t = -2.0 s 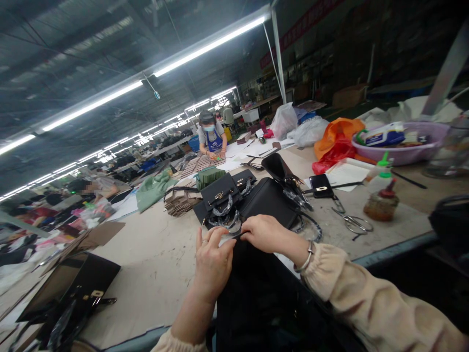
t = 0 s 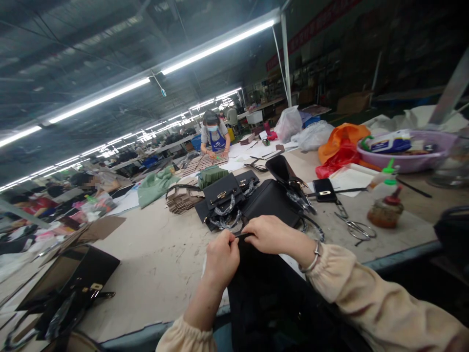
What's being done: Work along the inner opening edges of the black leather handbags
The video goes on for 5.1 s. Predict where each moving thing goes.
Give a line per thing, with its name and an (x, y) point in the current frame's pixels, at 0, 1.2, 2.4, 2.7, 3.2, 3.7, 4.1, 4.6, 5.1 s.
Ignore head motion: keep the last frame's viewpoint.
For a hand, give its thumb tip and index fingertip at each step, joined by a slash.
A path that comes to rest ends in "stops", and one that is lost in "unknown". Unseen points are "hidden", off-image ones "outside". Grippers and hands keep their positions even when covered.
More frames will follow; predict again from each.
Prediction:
black leather handbag: (275, 298) (268, 299) (271, 308) (274, 313) (273, 308) (272, 297) (268, 288) (266, 286) (267, 285)
left hand: (234, 240)/(235, 245) (232, 241)/(235, 237) (233, 241)/(234, 240) (237, 241)/(238, 236) (235, 240)/(235, 239) (241, 250)/(236, 237) (233, 249)/(236, 244) (231, 245)/(235, 241) (233, 240)/(236, 241)
right hand: (247, 239)/(242, 236) (242, 237)/(245, 238) (241, 236)/(244, 236) (243, 237)/(245, 238) (244, 241)/(244, 240) (263, 243)/(247, 229) (259, 237)/(245, 228) stops

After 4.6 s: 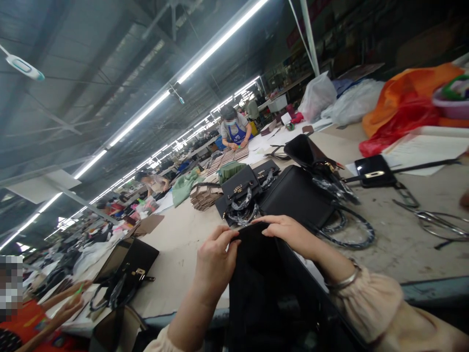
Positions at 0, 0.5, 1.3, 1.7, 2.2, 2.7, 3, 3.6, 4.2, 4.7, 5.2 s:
black leather handbag: (277, 291) (278, 290) (273, 288) (273, 286) (272, 280) (269, 280) stops
left hand: (235, 240)/(240, 236) (238, 234)/(241, 236) (239, 232)/(240, 229) (239, 230)/(240, 234) (244, 229)/(242, 234) (247, 228)/(246, 235) (247, 231)/(245, 234) (241, 236)/(244, 234) (239, 233)/(241, 235) (240, 238)/(234, 241) (243, 226)/(246, 234)

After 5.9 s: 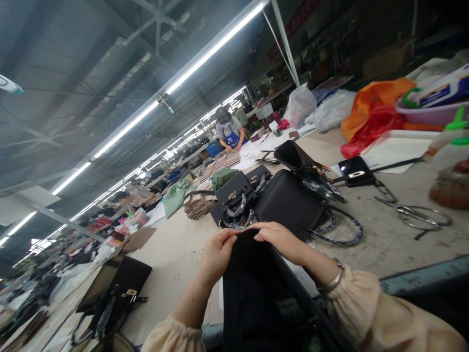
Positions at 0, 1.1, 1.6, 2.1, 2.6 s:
left hand: (236, 237)/(242, 235) (242, 241)/(245, 247) (248, 237)/(248, 242) (213, 231)/(234, 236) (237, 244)/(238, 240)

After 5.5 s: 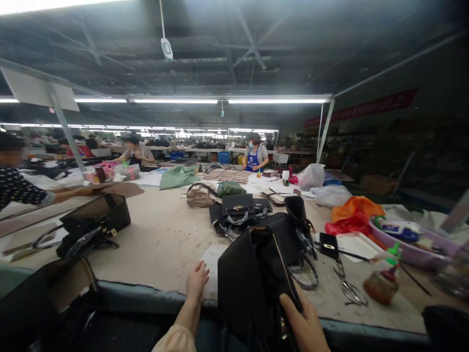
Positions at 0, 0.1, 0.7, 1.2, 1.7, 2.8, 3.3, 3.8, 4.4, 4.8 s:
black leather handbag: (256, 290) (254, 295) (252, 295) (270, 325) (273, 315) (267, 306) (259, 303) (263, 308) stops
left hand: (208, 255)/(210, 254) (202, 261)/(208, 258) (223, 286)/(229, 272) (235, 316)/(243, 282) (239, 296)/(242, 280) (232, 281)/(236, 275) (231, 278)/(232, 275) (231, 275)/(231, 270) (230, 273)/(229, 273) (229, 273)/(228, 273)
right hand: (280, 293)/(276, 271) (266, 292)/(269, 269) (265, 300)/(271, 274) outside/(298, 310) (309, 319)/(299, 300) (240, 270)/(246, 275) (240, 266)/(245, 269) (251, 269)/(251, 267) (251, 269)/(248, 265) (251, 269)/(253, 268)

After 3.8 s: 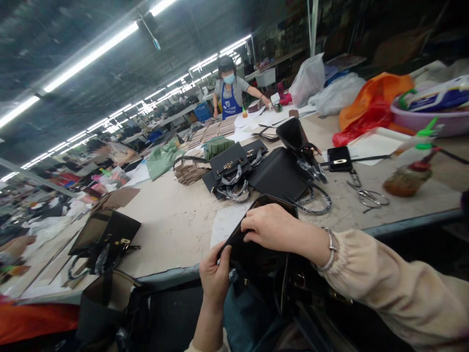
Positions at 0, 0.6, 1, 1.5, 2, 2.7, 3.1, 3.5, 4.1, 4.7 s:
black leather handbag: (270, 268) (269, 265) (271, 264) (269, 263) (268, 262) (269, 261) (268, 258) (265, 259) stops
left hand: (229, 248)/(230, 241) (227, 247)/(228, 245) (227, 246)/(228, 244) (227, 247)/(228, 245) (227, 247)/(229, 247) (234, 241)/(233, 234) (230, 232)/(230, 231) stops
right hand: (246, 237)/(248, 233) (245, 238)/(242, 235) (246, 238)/(250, 233) (243, 228)/(250, 225) (242, 225)/(250, 222) (241, 222)/(249, 219) (246, 219)/(251, 217) (244, 217)/(251, 215) stops

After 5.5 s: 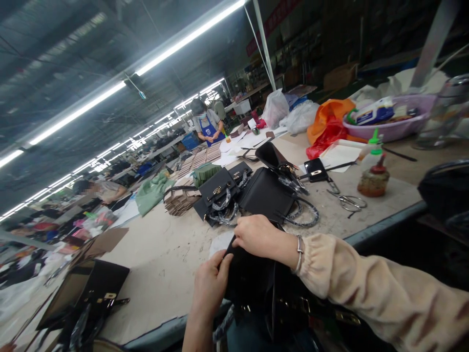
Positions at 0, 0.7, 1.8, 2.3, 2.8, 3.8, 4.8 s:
black leather handbag: (265, 286) (265, 284) (265, 282) (267, 282) (271, 281) (274, 280) (277, 277)
left hand: (231, 256)/(234, 256) (228, 252)/(230, 265) (227, 253)/(232, 256) (233, 242)/(236, 240) (232, 243)/(236, 246) (240, 237)/(240, 242) (240, 237)/(241, 247)
right hand: (233, 242)/(241, 237) (240, 234)/(247, 232) (239, 233)/(247, 231) (239, 231)/(246, 228) (245, 231)/(251, 228) (245, 226)/(250, 227) (250, 221)/(258, 220)

